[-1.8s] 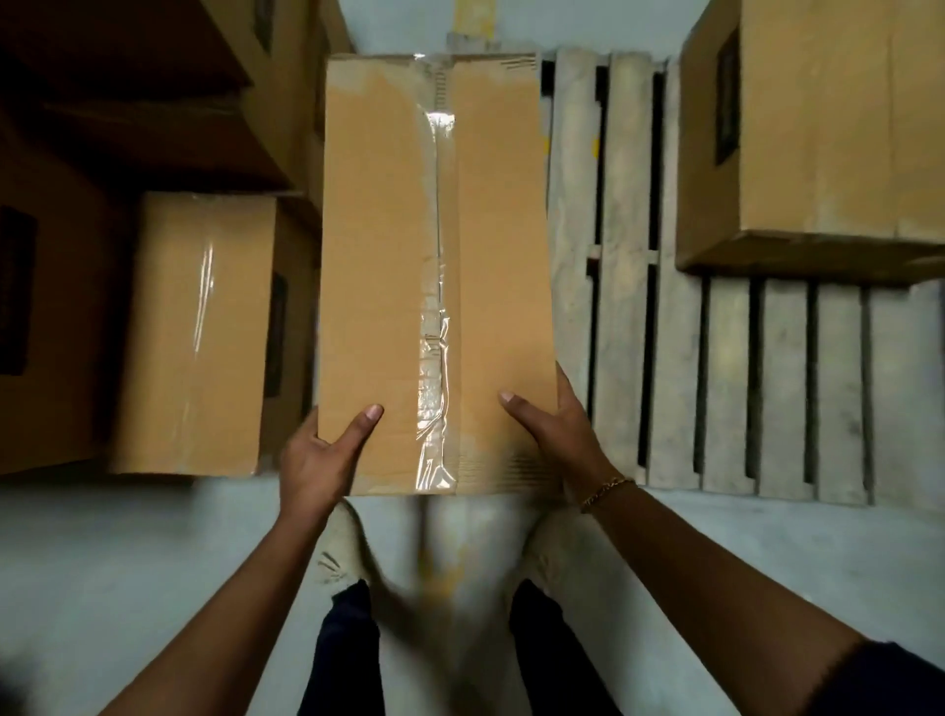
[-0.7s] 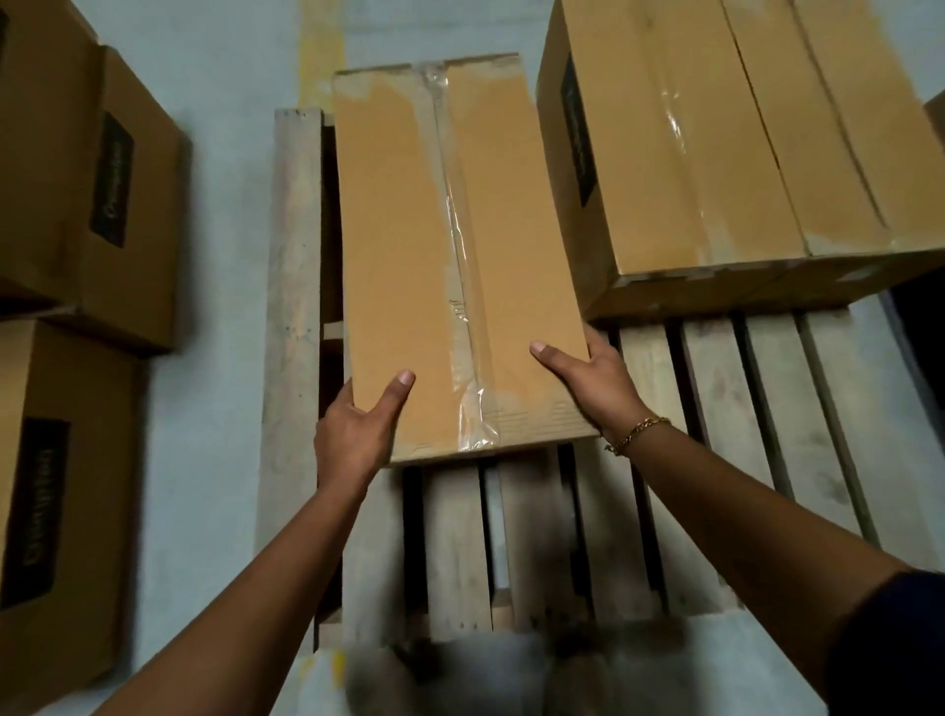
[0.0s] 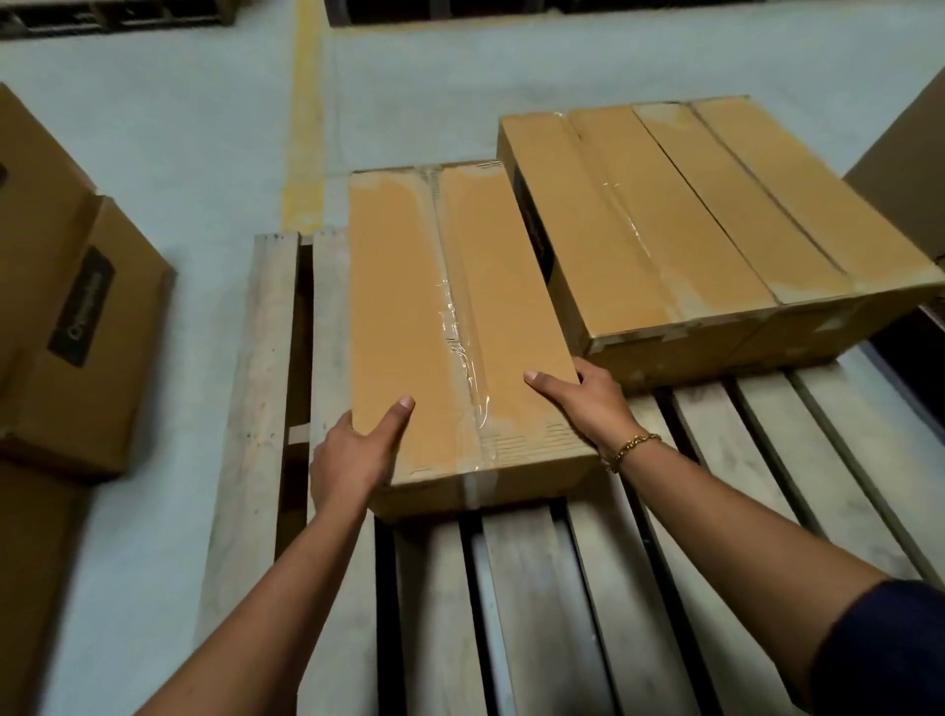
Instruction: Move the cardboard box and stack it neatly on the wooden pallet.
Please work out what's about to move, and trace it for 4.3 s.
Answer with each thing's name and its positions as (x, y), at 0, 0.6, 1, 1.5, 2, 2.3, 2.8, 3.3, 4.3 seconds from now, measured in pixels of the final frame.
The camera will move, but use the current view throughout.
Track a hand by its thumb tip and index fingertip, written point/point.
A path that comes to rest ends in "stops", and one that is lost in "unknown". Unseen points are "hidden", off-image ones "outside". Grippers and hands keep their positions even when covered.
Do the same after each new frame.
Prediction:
taped brown cardboard box: (461, 332) (473, 327) (480, 330) (484, 319) (486, 311) (486, 300) (480, 281) (479, 275) (472, 271)
left hand: (404, 391)/(375, 414) (414, 376)/(374, 396) (459, 464)/(362, 373) (461, 445)/(375, 356) (466, 431)/(386, 347) (466, 417)/(386, 338) (459, 380)/(392, 314) (458, 372)/(383, 300) (453, 375)/(398, 296)
right hand: (528, 374)/(539, 366) (539, 359)/(570, 383) (575, 407)/(610, 311) (585, 418)/(606, 315) (575, 419)/(607, 313) (574, 406)/(601, 320) (559, 371)/(605, 330) (556, 360)/(599, 301) (552, 351)/(571, 295)

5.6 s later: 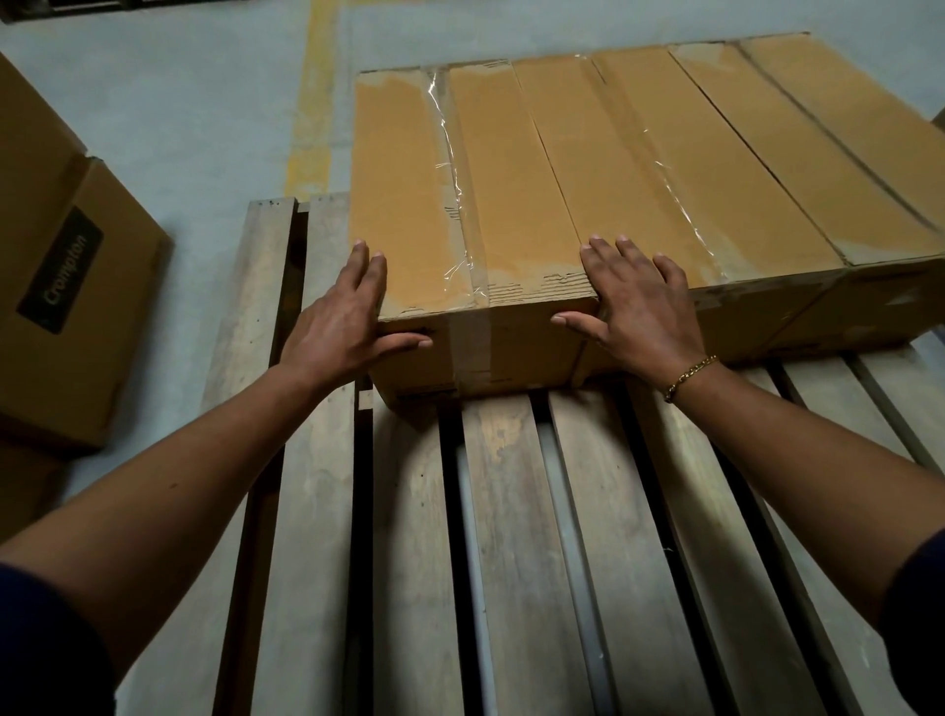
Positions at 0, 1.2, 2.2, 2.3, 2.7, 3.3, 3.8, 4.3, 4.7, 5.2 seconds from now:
left hand: (431, 339)/(381, 250) (430, 343)/(383, 252) (427, 343)/(384, 253) (429, 343)/(384, 253) (406, 349)/(370, 245) unknown
right hand: (556, 309)/(589, 247) (555, 309)/(591, 243) (586, 301)/(579, 259) (586, 302)/(579, 263) (580, 305)/(586, 249) unknown

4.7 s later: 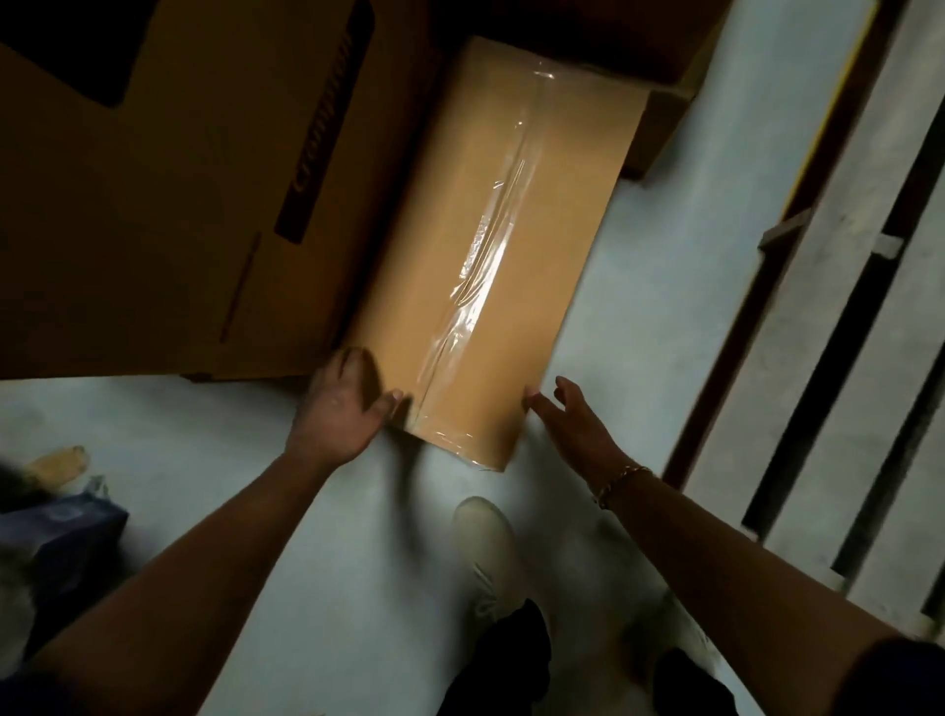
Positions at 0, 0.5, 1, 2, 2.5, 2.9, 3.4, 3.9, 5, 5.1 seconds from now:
taped brown cardboard box: (490, 254) (501, 257) (549, 322) outside outside outside outside outside outside outside
left hand: (397, 392)/(357, 352) (411, 340)/(380, 337) (466, 419)/(435, 405) outside outside outside outside outside outside outside
right hand: (528, 384)/(557, 374) (523, 367)/(541, 358) (627, 436)/(647, 406) outside outside outside outside outside outside outside

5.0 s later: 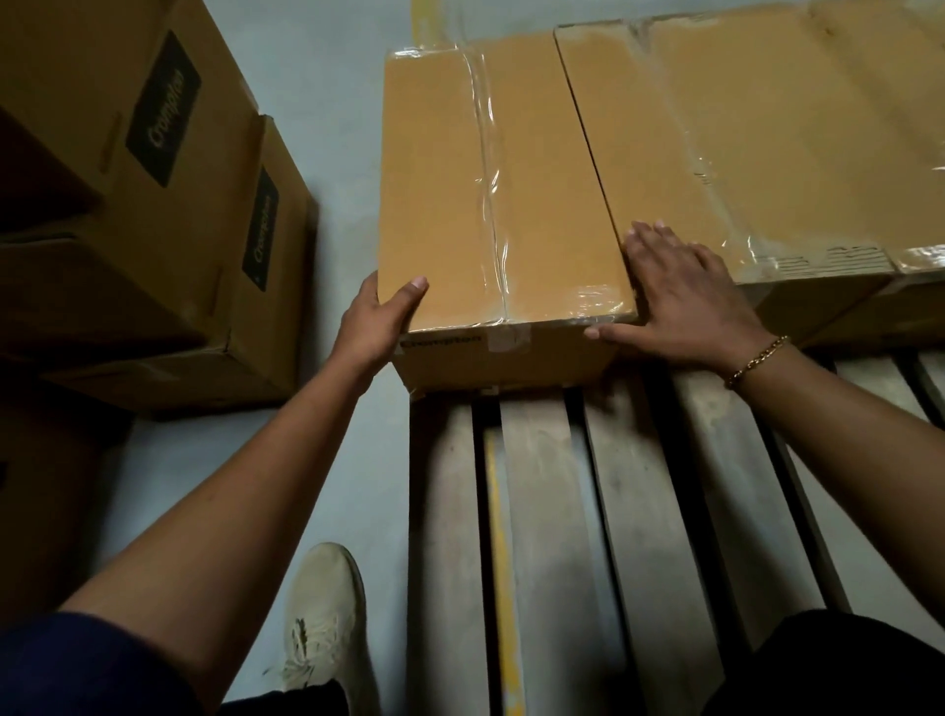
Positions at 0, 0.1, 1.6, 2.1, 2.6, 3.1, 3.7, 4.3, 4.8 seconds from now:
taped brown cardboard box: (498, 204) (496, 202) (477, 192) (478, 193) (476, 193) (479, 193) (479, 189) (480, 191) (493, 193)
left hand: (423, 273)/(399, 267) (422, 271)/(398, 267) (414, 278)/(390, 296) (419, 288)/(387, 302) (415, 288)/(384, 306) (377, 252)/(380, 253) (403, 282)/(396, 239) (364, 270)/(376, 280) (389, 325)/(415, 342)
right hand: (589, 327)/(630, 231) (590, 324)/(634, 228) (570, 322)/(614, 222) (565, 321)/(610, 224) (565, 321)/(611, 223) (567, 323)/(612, 221) (567, 316)/(612, 219) (567, 318)/(610, 220) (557, 316)/(610, 222)

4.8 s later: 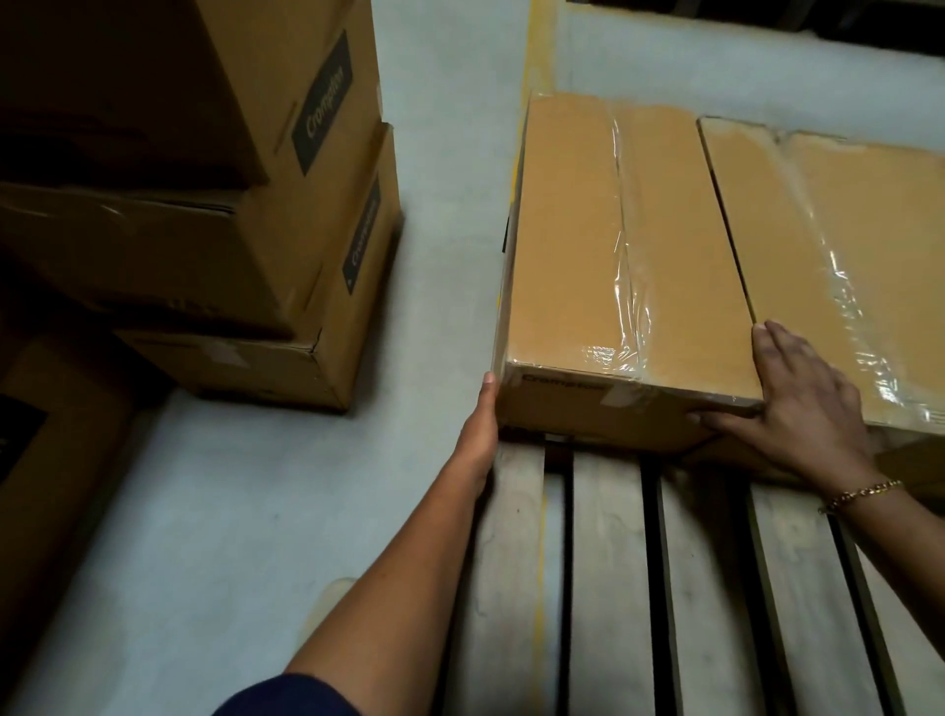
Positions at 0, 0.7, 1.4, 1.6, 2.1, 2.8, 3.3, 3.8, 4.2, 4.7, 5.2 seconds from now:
taped brown cardboard box: (834, 281) (834, 281) (834, 281) (834, 281) (834, 281) (845, 298) (831, 291) (816, 291) (808, 287) (815, 277) (815, 277)
taped brown cardboard box: (628, 263) (627, 258) (628, 257) (625, 257) (594, 250) stops
left hand: (496, 370)/(503, 389) (496, 378)/(508, 390) (494, 372)/(507, 389) (496, 374)/(509, 389) (563, 265)/(530, 239) (799, 419)/(784, 343) (792, 410)/(772, 343) (804, 414)/(776, 342) (793, 411)/(778, 340) outside/(893, 315) outside
right hand: (694, 412)/(760, 327) (691, 410)/(759, 323) (691, 409)/(758, 322) (692, 410)/(760, 325) (787, 434)/(863, 326) (868, 449)/(869, 373) (864, 435)/(865, 365) (938, 473)/outside (919, 462)/outside outside outside

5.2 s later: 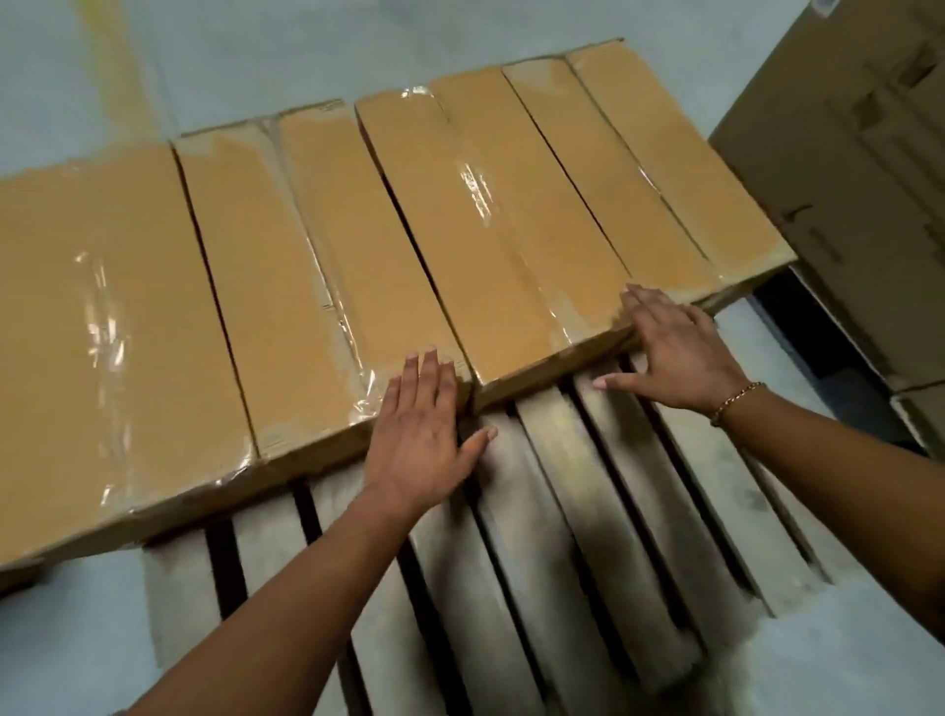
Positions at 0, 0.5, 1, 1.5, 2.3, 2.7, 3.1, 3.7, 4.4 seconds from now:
taped brown cardboard box: (490, 229) (512, 229) (506, 229) (503, 232) (510, 238) stops
taped brown cardboard box: (642, 174) (642, 174) (642, 174) (642, 174) (642, 174) (661, 197) stops
left hand: (494, 419)/(447, 352) (512, 371)/(461, 326) (501, 371)/(455, 334) (602, 340)/(581, 281) (616, 336)/(576, 284) (684, 312)/(631, 251) (670, 311)/(644, 259) (670, 308)/(632, 264) (666, 308)/(627, 267)
right hand: (593, 378)/(624, 287) (617, 334)/(630, 251) (610, 327)/(625, 255) (641, 327)/(641, 254) (648, 328)/(642, 256) (761, 290)/(781, 199) (750, 285)/(766, 208) (749, 281)/(759, 210) (734, 268)/(707, 267)

